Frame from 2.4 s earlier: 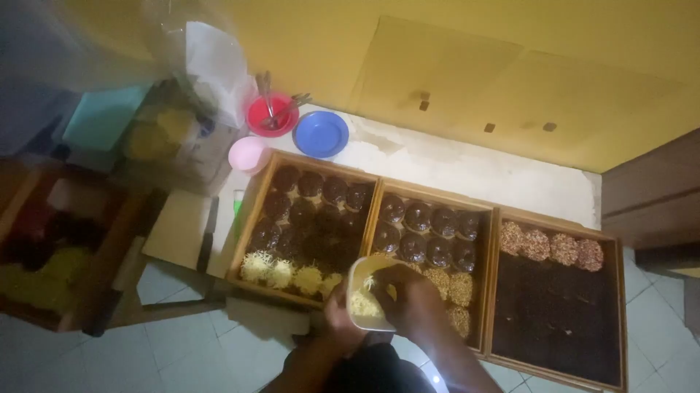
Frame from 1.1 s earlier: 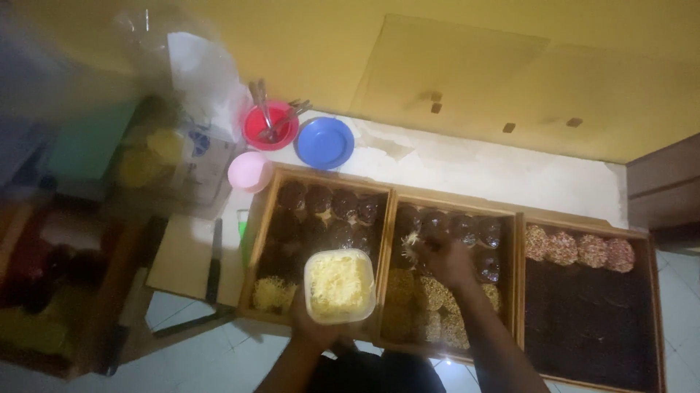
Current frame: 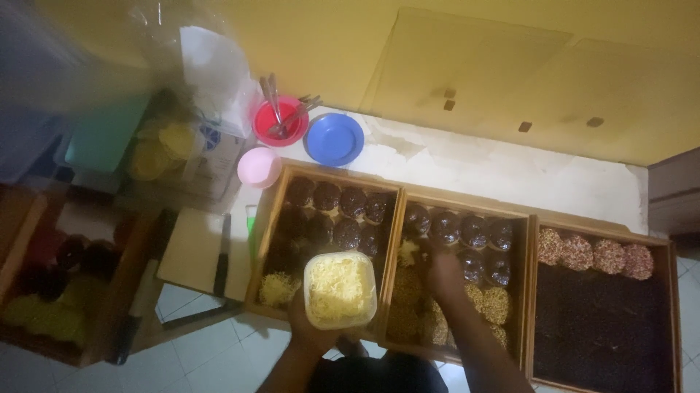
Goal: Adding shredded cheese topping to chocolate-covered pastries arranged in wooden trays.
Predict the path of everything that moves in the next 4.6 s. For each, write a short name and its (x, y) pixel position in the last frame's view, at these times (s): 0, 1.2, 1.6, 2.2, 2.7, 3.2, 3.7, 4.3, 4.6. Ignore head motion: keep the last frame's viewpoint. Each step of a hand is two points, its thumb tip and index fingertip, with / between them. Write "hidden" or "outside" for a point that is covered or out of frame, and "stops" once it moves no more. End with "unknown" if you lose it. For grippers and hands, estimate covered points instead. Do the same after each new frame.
plastic tub of shredded cheese: (340, 289) (364, 293) (385, 296) (384, 288) (378, 278) (358, 280) stops
left hand: (319, 282)/(351, 275) (333, 280)/(367, 269) (348, 282)/(383, 270) (347, 277)/(380, 265) (341, 268)/(368, 263) (325, 275)/(353, 260) (328, 274)/(349, 264) (377, 309)/(344, 270) (329, 273)/(354, 263)
right hand: (414, 252)/(413, 242) (408, 274)/(410, 264) (383, 301)/(395, 312) (389, 294)/(387, 287) (418, 265)/(431, 263) (420, 248)/(423, 253) (422, 252)/(423, 243) (420, 249)/(417, 246) (423, 257)/(415, 248)

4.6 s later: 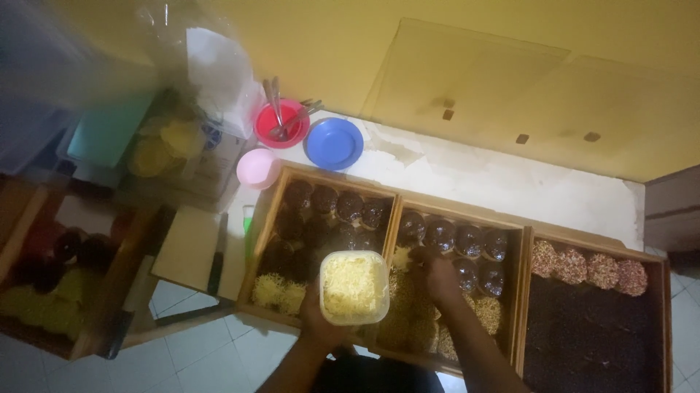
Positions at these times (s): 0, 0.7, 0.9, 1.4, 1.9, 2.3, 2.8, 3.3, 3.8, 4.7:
left hand: (321, 278)/(347, 269) (364, 318)/(333, 275) (340, 300)/(340, 282) (362, 324)/(333, 274) (330, 290)/(343, 279) (368, 327)/(341, 276) (322, 287)/(344, 273) (372, 333)/(339, 278) (369, 325)/(339, 280) (334, 291)/(351, 285)
right hand: (417, 266)/(409, 256) (413, 258)/(412, 259) (411, 261)/(408, 269) (413, 257)/(408, 253) (417, 256)/(414, 251) (412, 260)/(407, 255) (417, 258)/(413, 259) (413, 253)/(410, 250) (418, 259)/(416, 259) (429, 264)/(433, 263)

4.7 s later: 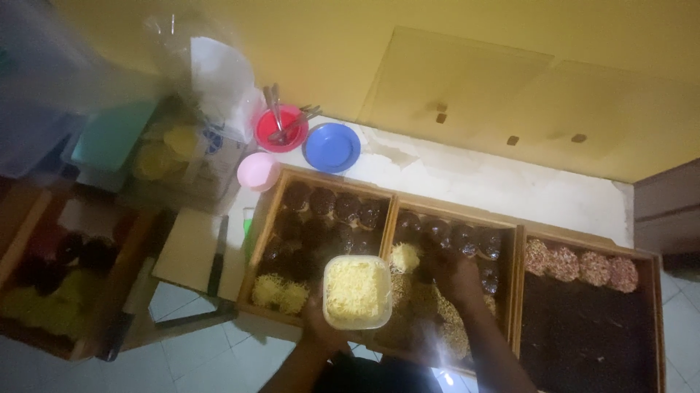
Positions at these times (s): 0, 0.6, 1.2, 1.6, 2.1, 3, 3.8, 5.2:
plastic tub of shredded cheese: (357, 291) (356, 302) (357, 301) (357, 299) (358, 299) (372, 338) (409, 320) (384, 285)
left hand: (332, 283)/(348, 277) (329, 296)/(347, 292) (334, 294)/(351, 292) (335, 292)/(353, 293) (337, 291)/(354, 294) (341, 319)/(376, 318) (378, 298)/(410, 298) (354, 277)/(373, 268)
right hand: (424, 258)/(428, 258) (415, 274)/(421, 273) (415, 264)/(420, 266) (411, 270)/(416, 269) (422, 259)/(427, 253) (368, 345)/(379, 340) (422, 329)/(415, 319) (443, 267)/(440, 262)

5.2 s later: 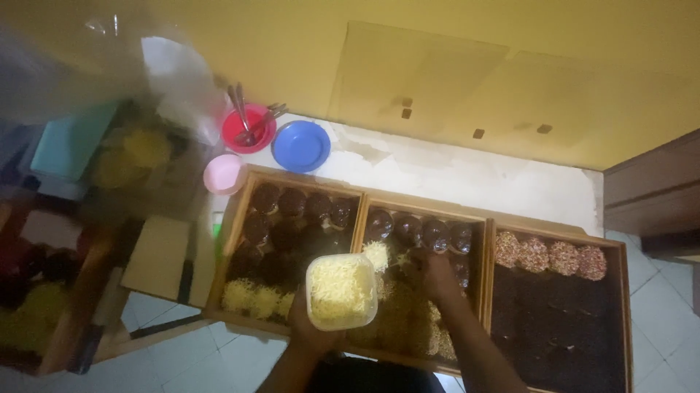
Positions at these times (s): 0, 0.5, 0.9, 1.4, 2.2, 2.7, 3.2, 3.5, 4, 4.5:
plastic tub of shredded cheese: (341, 291) (341, 294) (342, 295) (344, 296) (344, 298) (346, 300) (348, 302) (360, 303) (371, 317) (375, 329)
left hand: (310, 285)/(331, 274) (306, 283)/(335, 272) (330, 299)/(328, 279) (350, 318)/(326, 286) (350, 317)/(334, 292) (348, 315)/(328, 289) (345, 317)/(335, 292) (343, 302)/(349, 294) (311, 300)/(316, 276) (243, 297)/(253, 287)
right hand: (405, 268)/(402, 263) (412, 266)/(408, 270) (414, 272)/(406, 259) (413, 268)/(401, 257) (404, 264)/(401, 274) (404, 266)/(399, 275) (409, 267)/(409, 275) (392, 287)/(386, 285) (401, 308)/(401, 294) (404, 324)/(408, 310)

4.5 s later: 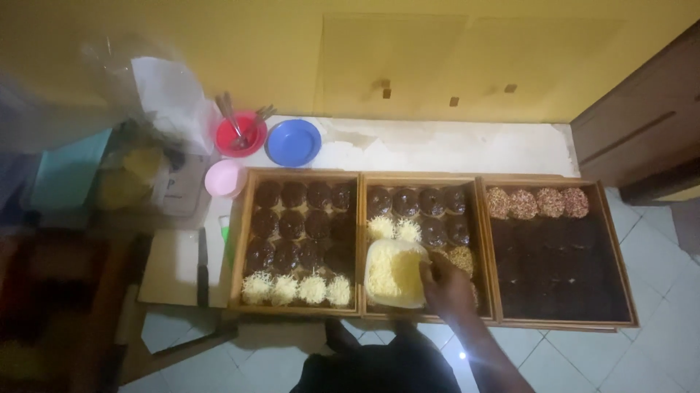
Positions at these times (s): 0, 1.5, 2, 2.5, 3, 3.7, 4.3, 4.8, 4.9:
plastic tub of shredded cheese: (397, 274) (402, 268) (405, 264) (406, 267) (405, 270) (410, 259) (402, 254) (371, 260) (369, 263)
left hand: (272, 269)/(278, 261) (284, 278)/(269, 286) (370, 269)/(364, 248) (383, 282)/(367, 255) (387, 289)/(385, 276) (393, 268)/(385, 255) (382, 266)/(376, 254) (351, 276)/(348, 264) (352, 280)/(342, 264)
right hand: (423, 262)/(423, 254) (425, 258)/(428, 252) (435, 248)/(429, 250) (427, 256)/(440, 224) (388, 275)/(390, 284) (402, 251)/(399, 246) (414, 233)/(416, 233) (412, 217)/(414, 213) (411, 219)/(410, 217)

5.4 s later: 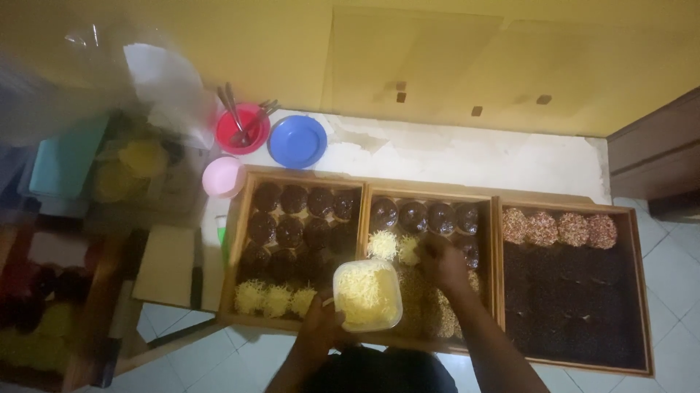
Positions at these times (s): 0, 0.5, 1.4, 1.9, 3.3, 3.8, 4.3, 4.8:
plastic tub of shredded cheese: (367, 295) (369, 294) (370, 294) (372, 296) (375, 301) (376, 303) stops
left hand: (342, 311)/(341, 293) (344, 313)/(344, 294) (345, 312)/(343, 293) (346, 314)/(346, 295) (351, 318)/(349, 297) (350, 318)/(350, 300) (362, 327)/(351, 303) (363, 319)/(353, 301)
right hand: (420, 246)/(420, 250) (424, 250)/(417, 240) (424, 246)/(422, 259) (434, 255)/(423, 246) (417, 251)/(415, 262) (426, 250)/(423, 258) (422, 247)/(417, 251) (418, 255)/(416, 263)

